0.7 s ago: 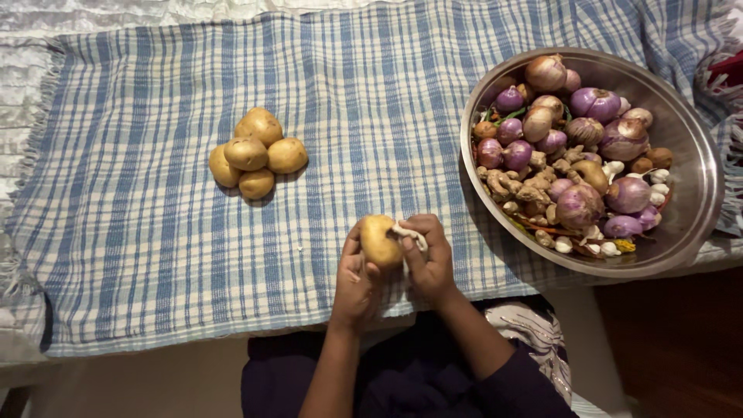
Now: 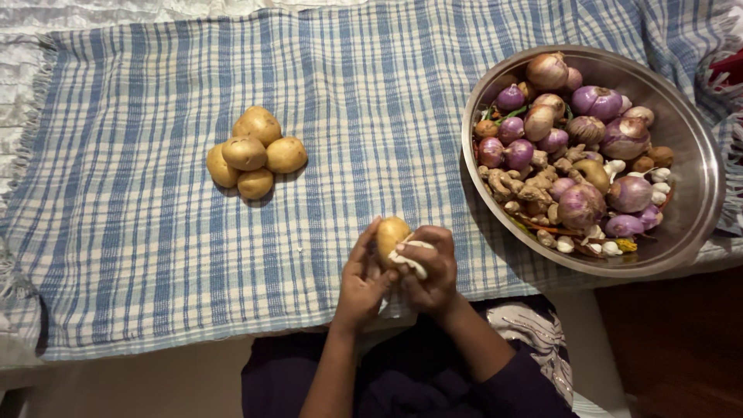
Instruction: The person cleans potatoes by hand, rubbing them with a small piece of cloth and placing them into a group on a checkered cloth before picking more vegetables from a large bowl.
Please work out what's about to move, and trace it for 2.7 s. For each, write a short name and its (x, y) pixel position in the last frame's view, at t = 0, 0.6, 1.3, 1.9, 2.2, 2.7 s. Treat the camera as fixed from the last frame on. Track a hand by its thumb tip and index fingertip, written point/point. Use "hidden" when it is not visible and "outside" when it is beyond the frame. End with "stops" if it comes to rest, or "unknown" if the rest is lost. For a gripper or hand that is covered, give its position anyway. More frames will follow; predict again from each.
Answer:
yellow potato with a dark blemish: (392, 240) (404, 261) (388, 251) (380, 249) (388, 255) (407, 260)
small white cloth: (409, 258) (427, 240) (417, 239) (410, 232) (419, 235) (435, 238)
left hand: (397, 271)/(376, 221) (413, 291)/(401, 235) (384, 275)/(381, 228) (386, 273)/(359, 226) (393, 281)/(365, 236) (417, 289)/(388, 247)
right hand: (397, 262)/(400, 247) (420, 240)/(414, 233) (413, 231)/(405, 228) (409, 233)/(400, 226) (418, 238)/(406, 228) (437, 237)/(425, 227)

